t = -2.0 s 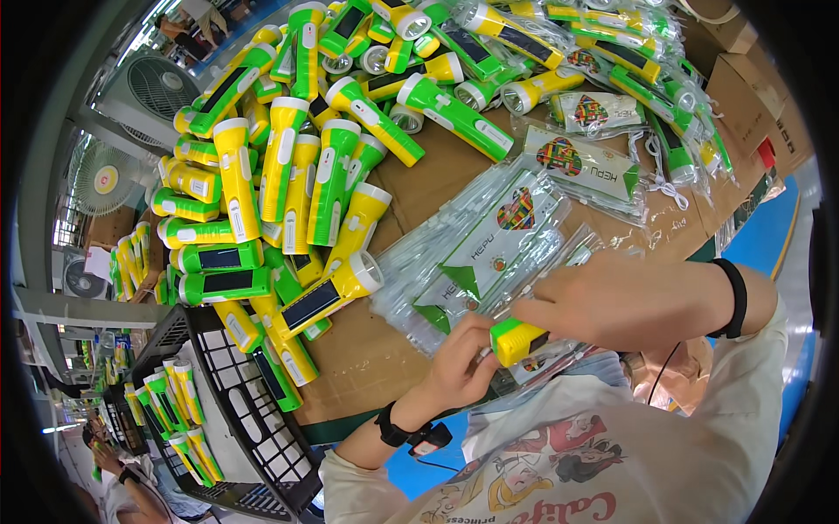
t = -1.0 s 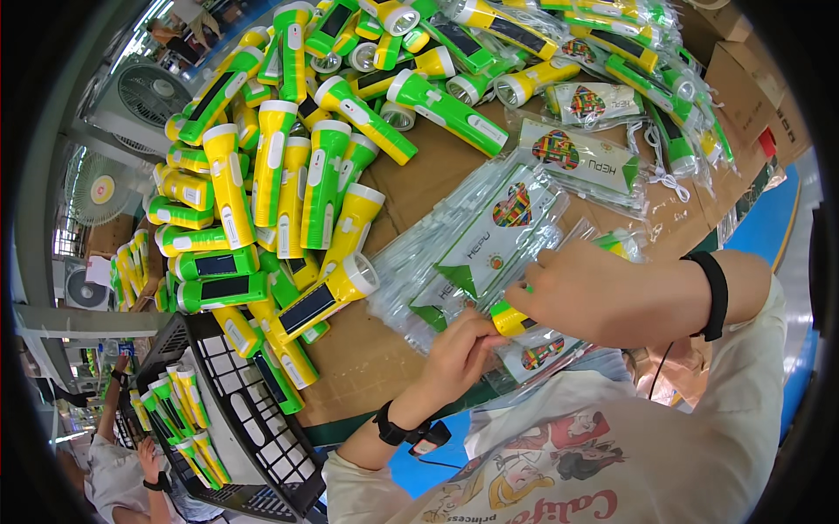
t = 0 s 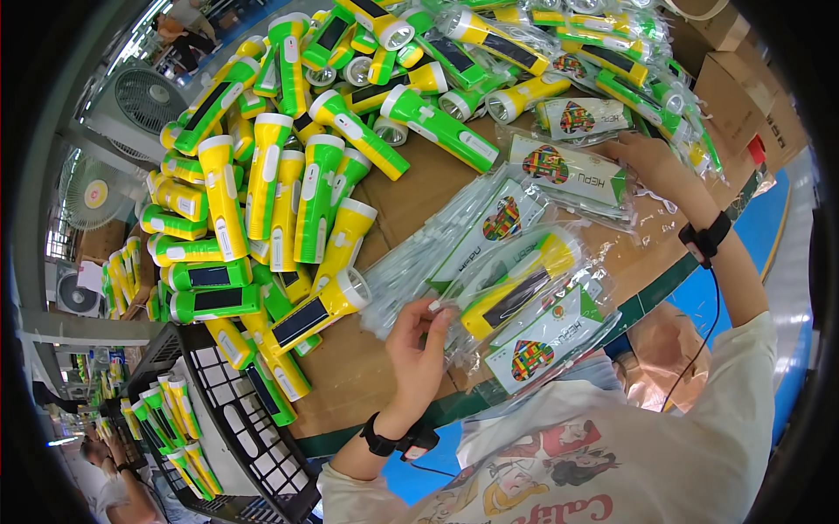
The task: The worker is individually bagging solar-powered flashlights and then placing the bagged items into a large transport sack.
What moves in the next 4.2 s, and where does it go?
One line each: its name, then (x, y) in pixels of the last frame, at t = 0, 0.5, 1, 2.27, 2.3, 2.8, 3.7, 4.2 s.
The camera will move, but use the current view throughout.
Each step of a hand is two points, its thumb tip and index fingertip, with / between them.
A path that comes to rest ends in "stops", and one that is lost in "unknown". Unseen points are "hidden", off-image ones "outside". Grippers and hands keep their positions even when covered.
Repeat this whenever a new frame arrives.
yellow-green solar flashlight: (520, 284) (512, 302) (535, 281) hidden hidden hidden hidden hidden
clear printed plastic bag: (514, 278) (505, 307) (542, 270) hidden hidden hidden hidden hidden
clear printed plastic bag: (551, 338) (551, 338) (551, 338) (551, 338) (551, 338) (557, 327) (556, 342) (444, 224)
left hand: (445, 315)/(437, 304) (450, 315)/(447, 312) (449, 336)/(450, 332) (516, 392)/(526, 327) (515, 390)/(525, 325) (508, 368)/(514, 307) (479, 341)/(490, 309) (405, 311)/(360, 270)
right hand: (627, 167)/(618, 153) (503, 295)/(504, 279) (451, 345)/(440, 329) (554, 95)/(543, 96) (564, 156)/(548, 148) (582, 358)/(555, 328) (568, 319)/(556, 278) (549, 229)/(550, 210)

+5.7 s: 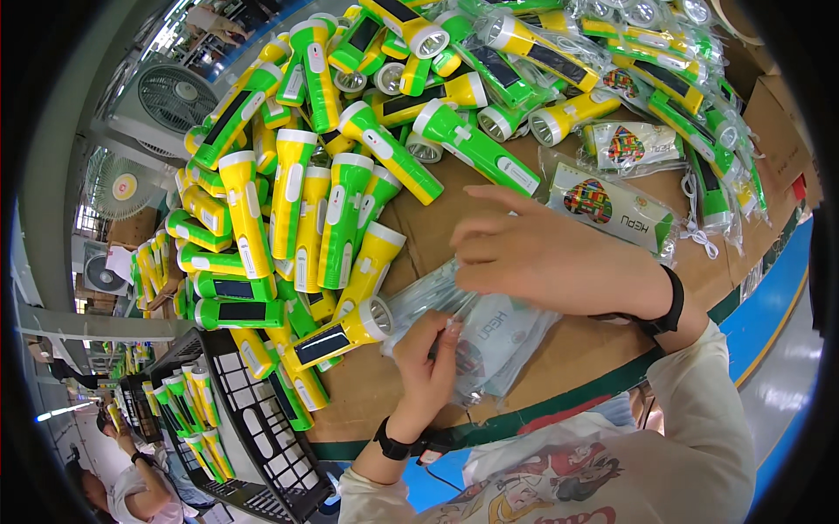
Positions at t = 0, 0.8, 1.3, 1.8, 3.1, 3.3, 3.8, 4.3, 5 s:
yellow-green solar flashlight: (477, 147) (477, 147) (477, 147) (477, 147) (468, 309) (457, 317) (507, 340) (509, 326) (527, 345)
clear printed plastic bag: (498, 330) (490, 307) (509, 257) (509, 315) (507, 345) (500, 360) (508, 368) (519, 344) (533, 355)
coiled white cord: (701, 240) (701, 240) (701, 240) (701, 240) (701, 240) (701, 240) (701, 240) (644, 257) (501, 294)
left hand: (455, 325)/(454, 324) (436, 321)/(430, 315) (437, 321)/(411, 303) (454, 321)/(446, 314) (448, 355)/(442, 348) (441, 355)/(432, 346) (454, 348)/(448, 347) (417, 325)/(420, 329) (443, 326)/(445, 327)
right hand: (489, 287)/(478, 278) (510, 258)/(497, 249) (482, 323)/(472, 316) (478, 305)/(469, 286) (506, 329)/(485, 288) (472, 342)/(467, 300) (515, 347)/(518, 333) (674, 231)/(667, 204) (545, 283)/(537, 272)

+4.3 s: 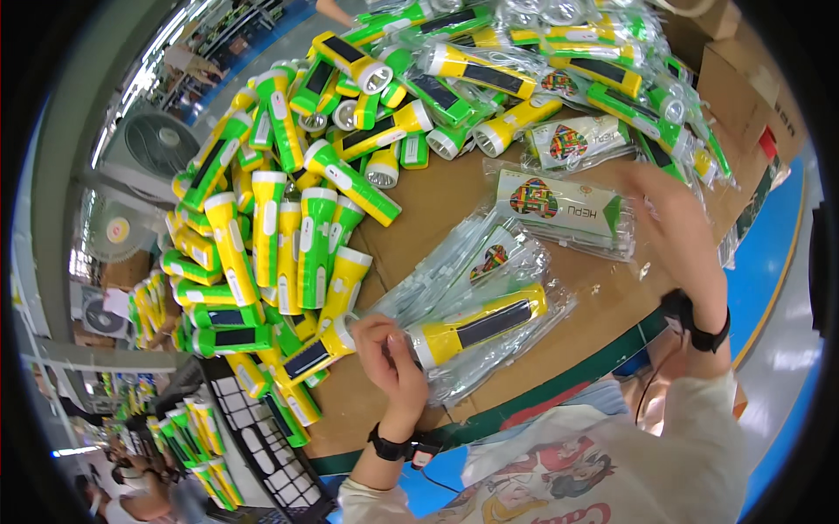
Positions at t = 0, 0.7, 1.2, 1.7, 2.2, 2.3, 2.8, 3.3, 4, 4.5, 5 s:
yellow-green solar flashlight: (480, 325) (498, 340) (485, 339) (491, 319) (510, 354) (511, 357) (506, 366) (503, 351) (496, 375) (496, 345) (584, 110)
clear printed plastic bag: (492, 341) (505, 350) (491, 344) (494, 326) (506, 357) (507, 358) (508, 366) (503, 346) (501, 366) (492, 340) (587, 108)
coiled white cord: (602, 240) (458, 291) hidden hidden hidden hidden hidden hidden hidden hidden hidden
left hand: (391, 331)/(395, 335) (415, 330)/(417, 331) (405, 327)/(404, 326) (399, 318)/(397, 305) (425, 331)/(424, 328) (428, 328)/(427, 329) (415, 341)/(412, 345) (419, 348)/(392, 317) (424, 334)/(432, 330) (380, 332)/(398, 338) (501, 360)/(484, 305)
right hand: (630, 210)/(618, 186) (498, 275)/(488, 266) (477, 320)/(492, 304) (482, 304)/(489, 287) (435, 327)/(446, 305) (433, 332)/(442, 314) (447, 344)/(450, 319) (448, 312)/(458, 294) (441, 331)/(446, 308) (583, 310)/(581, 297) (633, 133)/(632, 112)

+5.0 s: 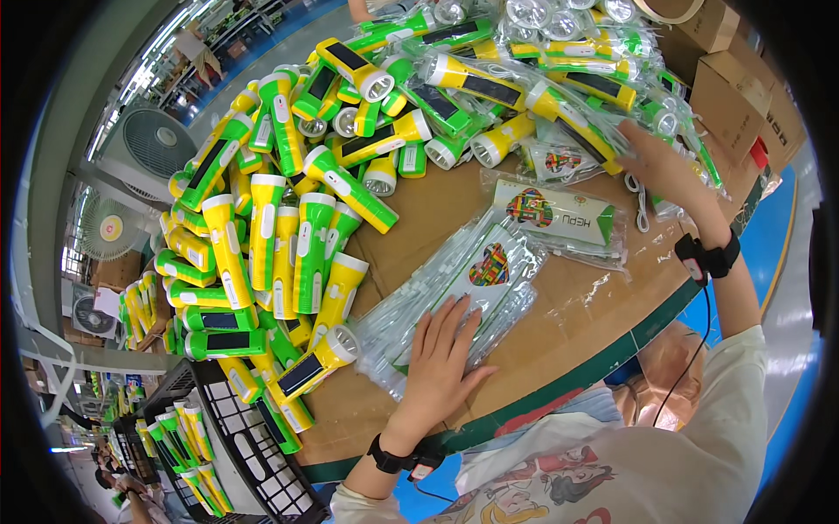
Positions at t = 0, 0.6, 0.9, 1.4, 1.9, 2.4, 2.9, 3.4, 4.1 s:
yellow-green solar flashlight: (574, 127) (557, 184) stops
clear printed plastic bag: (577, 126) (557, 173) stops
clear printed plastic bag: hidden hidden (579, 54) (452, 280) (464, 316) (473, 332) (480, 250) (462, 310) (469, 304)
left hand: (493, 368)/(477, 315) (488, 363)/(477, 317) (493, 362)/(478, 311) (405, 335)/(396, 324) (408, 334)/(403, 316) (427, 340)/(425, 341) (432, 336)/(414, 327) (425, 347)/(418, 333) (426, 341)/(426, 337)
right hand: (622, 149)/(620, 128) (599, 135)/(597, 121) (631, 89)/(627, 78) (483, 277)/(495, 252) (480, 285)/(477, 268) (474, 289)/(475, 284) (513, 201)/(515, 200) (501, 271)/(482, 259) (470, 347)/(455, 329)

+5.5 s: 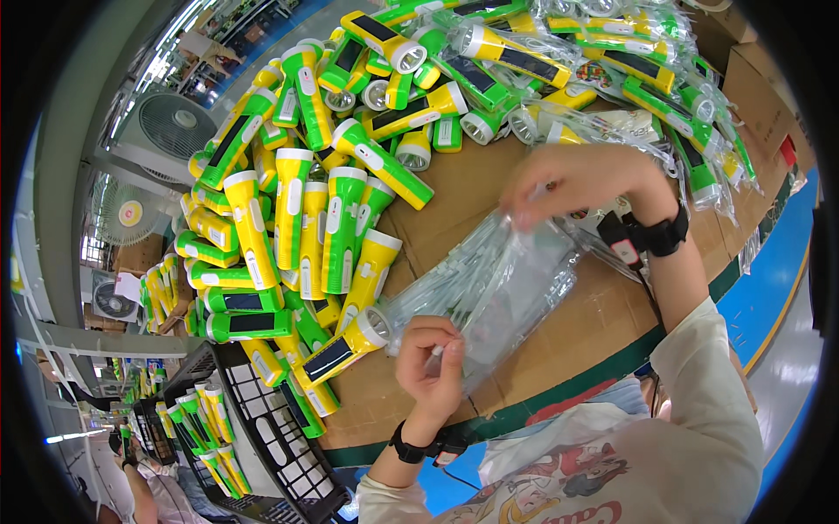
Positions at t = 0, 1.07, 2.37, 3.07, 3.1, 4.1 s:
yellow-green solar flashlight: (383, 164) (472, 268) (556, 304) (564, 335) (565, 335) (574, 308)
clear printed plastic bag: (514, 288) (518, 316) (544, 350) (570, 324) (571, 325) (568, 308)
coiled white cord: (682, 190) (682, 190) (682, 190) (682, 190) (682, 190) (678, 169)
left hand: (466, 340)/(454, 339) (490, 348)/(487, 346) (490, 362)/(482, 361) (532, 395)/(523, 381) (532, 394)/(525, 376) (510, 339)/(501, 333)
right hand: (522, 231)/(532, 225) (488, 315)/(443, 268) (572, 323)/(542, 271) (576, 341)/(543, 315) (571, 347)/(536, 319) (687, 191)/(686, 163)

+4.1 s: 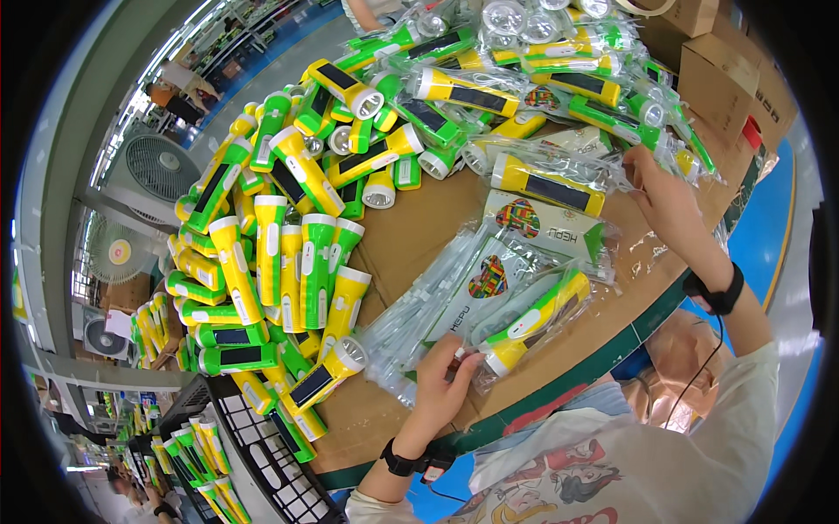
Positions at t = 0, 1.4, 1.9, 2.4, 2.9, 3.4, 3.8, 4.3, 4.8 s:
yellow-green solar flashlight: (535, 322) (504, 352) (512, 299) outside (431, 44) stops
clear printed plastic bag: (531, 322) (498, 355) (507, 299) outside (434, 46) stops
stack of clear printed plastic bags: (446, 308) (446, 308) (446, 308) (446, 308) (436, 304) (446, 313) (449, 336) (469, 329) (442, 295)
left hand: (477, 357)/(468, 352) (457, 359)/(459, 357) (419, 342)/(414, 335) (454, 343)/(448, 328) (463, 343)/(435, 303) (440, 339)/(406, 307) (475, 352)/(467, 354) (459, 344)/(443, 308) (464, 366)/(468, 316)
right hand: (638, 196)/(634, 170) (505, 344)/(486, 345) (577, 228)/(582, 234) outside/(513, 1) (483, 336)/(459, 317) (469, 287)/(440, 245) (446, 316)/(442, 271) (514, 389)/(508, 374) (499, 348)/(503, 325)

